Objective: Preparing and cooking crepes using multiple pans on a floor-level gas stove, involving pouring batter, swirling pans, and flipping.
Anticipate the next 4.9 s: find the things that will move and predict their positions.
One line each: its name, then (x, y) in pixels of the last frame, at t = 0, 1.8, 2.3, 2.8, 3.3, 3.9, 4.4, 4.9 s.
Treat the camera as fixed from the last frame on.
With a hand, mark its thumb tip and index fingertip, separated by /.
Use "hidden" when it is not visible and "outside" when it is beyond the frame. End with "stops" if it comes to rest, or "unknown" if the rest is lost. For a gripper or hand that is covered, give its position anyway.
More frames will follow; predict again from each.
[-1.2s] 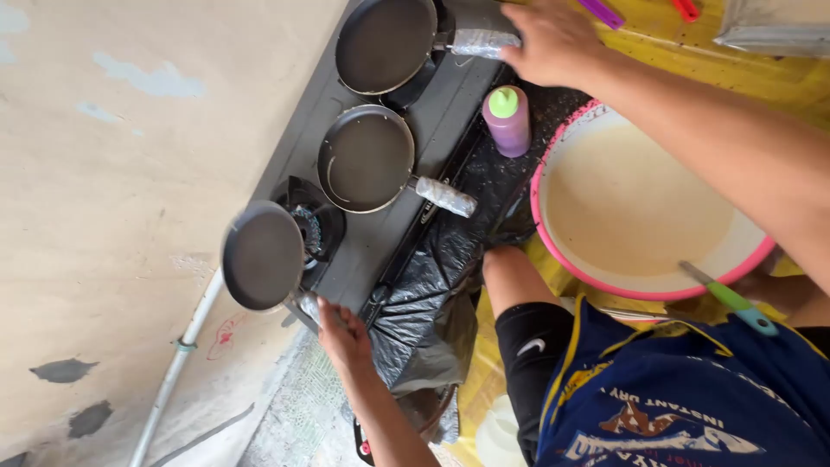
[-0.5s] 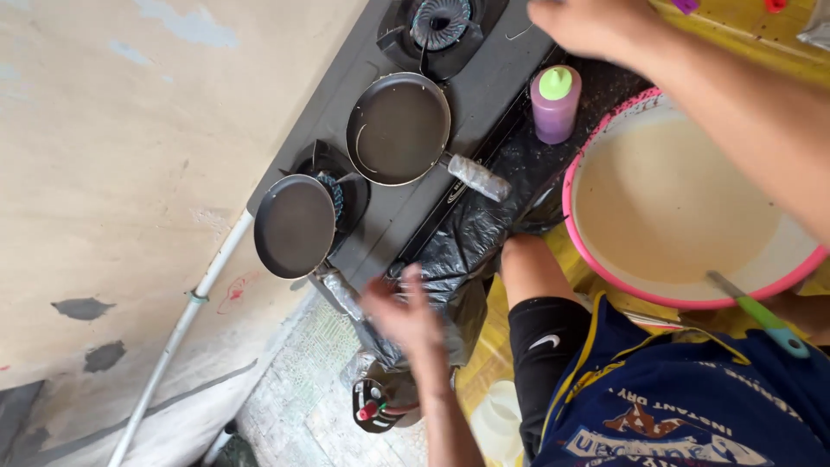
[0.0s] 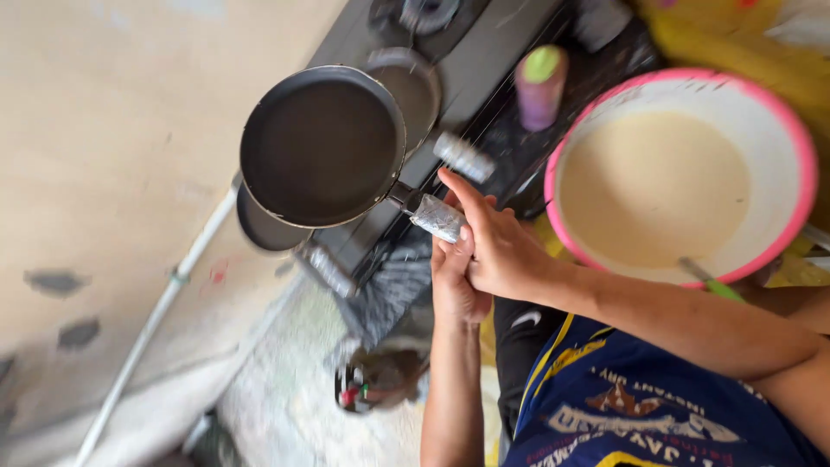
black frying pan with foil-wrapped handle: (323, 147) hidden hidden (312, 115) (254, 209) (342, 182) (598, 179) (707, 210)
black frying pan with foil-wrapped handle: (409, 97) outside outside (638, 100) (437, 7) (426, 25) stops
purple squeeze bottle with green cap: (539, 88) (539, 88) (539, 88) (539, 88) (539, 88) (554, 98) (771, 226) outside
right hand: (459, 245)/(452, 170) outside unknown

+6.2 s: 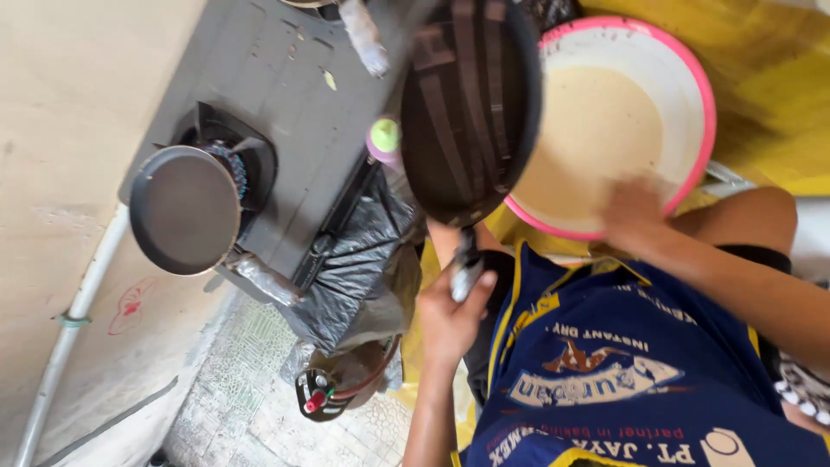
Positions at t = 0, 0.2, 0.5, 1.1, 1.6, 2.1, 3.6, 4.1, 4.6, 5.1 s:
black frying pan with foil-wrapped handle: (469, 110) (530, 126) (529, 142) (556, 138) (538, 118) (544, 85) (591, 106) (613, 111) (627, 102) (608, 114)
metal ladle with green handle: (651, 211) (651, 205) (678, 154) (690, 164) (702, 108) (693, 102) (731, 162) (653, 207) (650, 213) (687, 228)
left hand: (489, 277)/(480, 279) (516, 258)/(506, 271) (506, 245)/(495, 255) (518, 212)/(513, 233) (506, 197)/(512, 220) (544, 217)/(552, 225) (535, 205)/(511, 212) (524, 208)/(507, 210) (533, 208)/(514, 215) (555, 201)/(570, 233)
right hand: (589, 212)/(606, 195) (657, 228)/(676, 229) (737, 168)/(741, 172) (778, 203)/(784, 176) (785, 158)/(790, 117) (790, 161)/(799, 111) (789, 208)/(797, 193) (681, 231)/(678, 230) (671, 229)/(669, 229) (572, 236)/(563, 244)

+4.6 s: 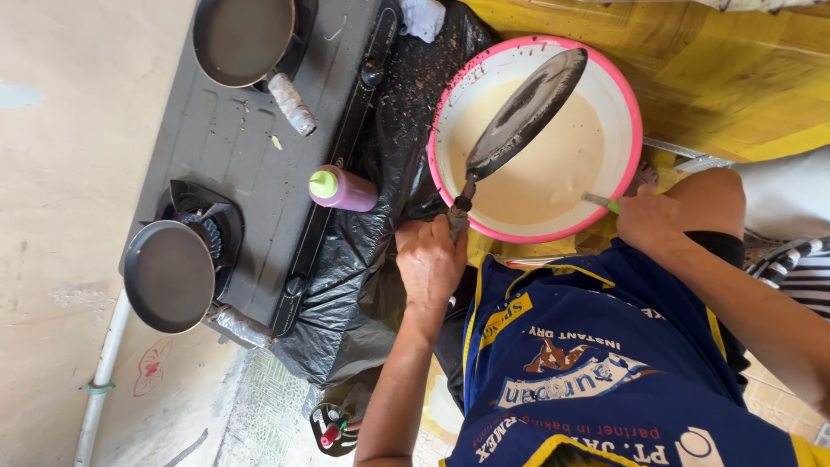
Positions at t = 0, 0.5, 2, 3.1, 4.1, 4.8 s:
black frying pan with foil-wrapped handle: (527, 114) (527, 123) (147, 274) (179, 259) stops
black frying pan with foil-wrapped handle: (169, 276) (169, 276) outside (268, 235) (538, 160) (222, 169)
purple squeeze bottle with green cap: (344, 189) (344, 189) (344, 189) (406, 164) (679, 183) (343, 201)
metal ladle with green handle: (602, 202) (615, 212) stops
left hand: (463, 223)/(446, 233) (492, 211)/(520, 237) outside/(151, 465) (357, 352)/(368, 346) (508, 259)/(513, 279) (343, 300)/(337, 311)
right hand: (628, 214)/(628, 213) (520, 240)/(520, 247) (225, 315)/(231, 312) (401, 183)/(404, 136) (640, 202)/(666, 145) (360, 225)/(352, 176)

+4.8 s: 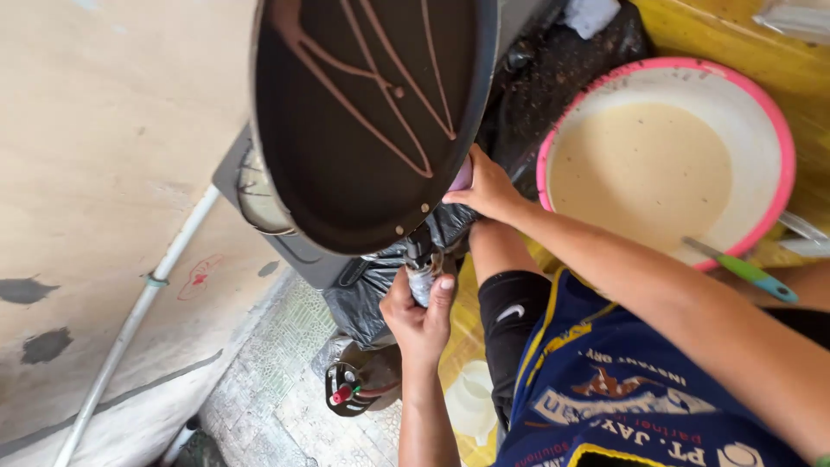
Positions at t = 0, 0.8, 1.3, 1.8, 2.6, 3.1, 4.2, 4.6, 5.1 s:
black frying pan with foil-wrapped handle: (373, 104) (599, 167) (620, 155) (621, 140) (712, 118) (734, 178) (675, 160) (705, 154) (716, 156)
purple squeeze bottle with green cap: (462, 175) (443, 181) stops
metal ladle with green handle: (735, 266) (772, 203) (807, 211) outside (823, 172) (807, 171) (722, 247) (692, 255) (711, 271)
left hand: (451, 273)/(436, 282) (547, 257)/(541, 273) (557, 226)/(546, 248) (553, 208)/(559, 237) (612, 208)/(623, 235) (619, 246)/(608, 274) (564, 228)/(541, 235) (583, 231)/(554, 231) (594, 227)/(567, 235)
right hand: (449, 205)/(458, 156) (816, 229)/(817, 232) outside outside outside outside (756, 288)/(747, 285) (723, 282)/(708, 267) (727, 294)/(718, 278)

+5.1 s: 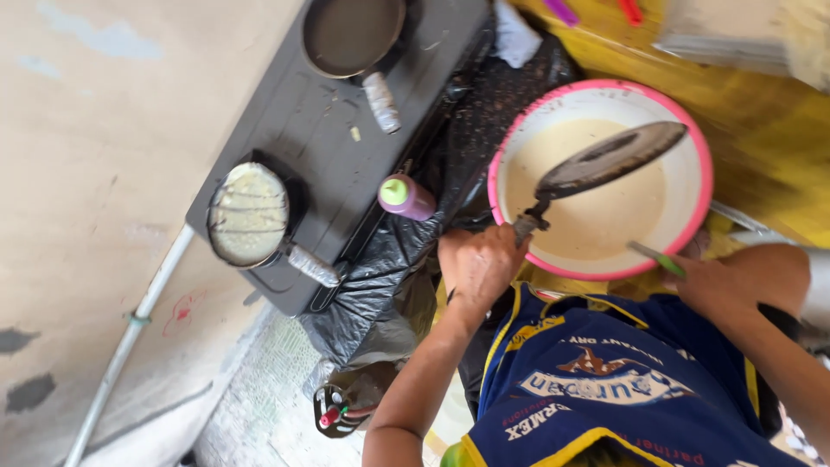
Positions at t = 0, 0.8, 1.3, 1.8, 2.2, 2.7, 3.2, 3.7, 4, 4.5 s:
black frying pan with foil-wrapped handle: (353, 29) (353, 29) (353, 29) (313, 29) outside outside (415, 118) (258, 248) (470, 175) (618, 181)
black frying pan with foil-wrapped handle: (611, 160) (507, 164) (447, 156) (432, 157) (376, 69) (321, 23) (331, 65) stops
purple squeeze bottle with green cap: (407, 198) (407, 198) (407, 198) (407, 198) (407, 198) (407, 198) (400, 192) (393, 186) (589, 174) (733, 236)
metal ladle with green handle: (659, 258) (633, 255) stops
left hand: (525, 231)/(502, 242) (517, 250)/(513, 272) (521, 267)/(528, 280) (515, 261)/(519, 281) (455, 186)/(470, 213) (375, 84)/(398, 92) (548, 229)/(538, 207) (370, 333)/(372, 338) (487, 286)/(482, 301) (582, 281)/(568, 295)
right hand: (675, 279)/(667, 264) (502, 143)/(492, 114) (322, 39)/(324, 5) (356, 102)/(403, 130) (362, 55)/(368, 74) (711, 138)/(678, 141) (558, 208)/(533, 218) (388, 212)/(393, 166) (558, 198)/(584, 135) (678, 247)/(713, 200)

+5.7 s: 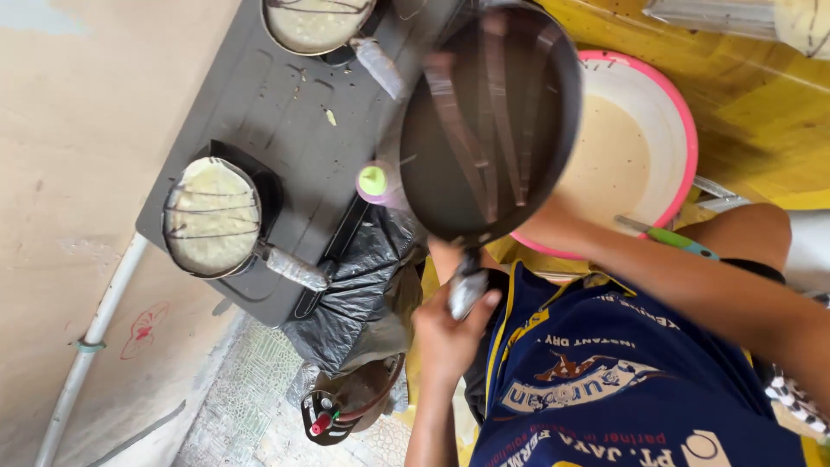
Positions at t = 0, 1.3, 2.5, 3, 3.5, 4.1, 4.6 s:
black frying pan with foil-wrapped handle: (490, 123) (578, 134) (626, 147) (633, 127) (631, 104) (603, 73) (597, 126)
metal ladle with green handle: (661, 235) (687, 159) (720, 133) (761, 117) outside outside (675, 206)
left hand: (493, 295)/(473, 290) (532, 207)/(526, 230) (575, 200)/(569, 232) (567, 232)/(552, 248) (556, 223)/(543, 237) (539, 212)/(536, 227) (526, 218)/(498, 228)
right hand: (536, 220)/(544, 200) (765, 195)/(779, 163) (795, 189)/(820, 151) (823, 182)/outside outside outside (715, 246)/(722, 242)

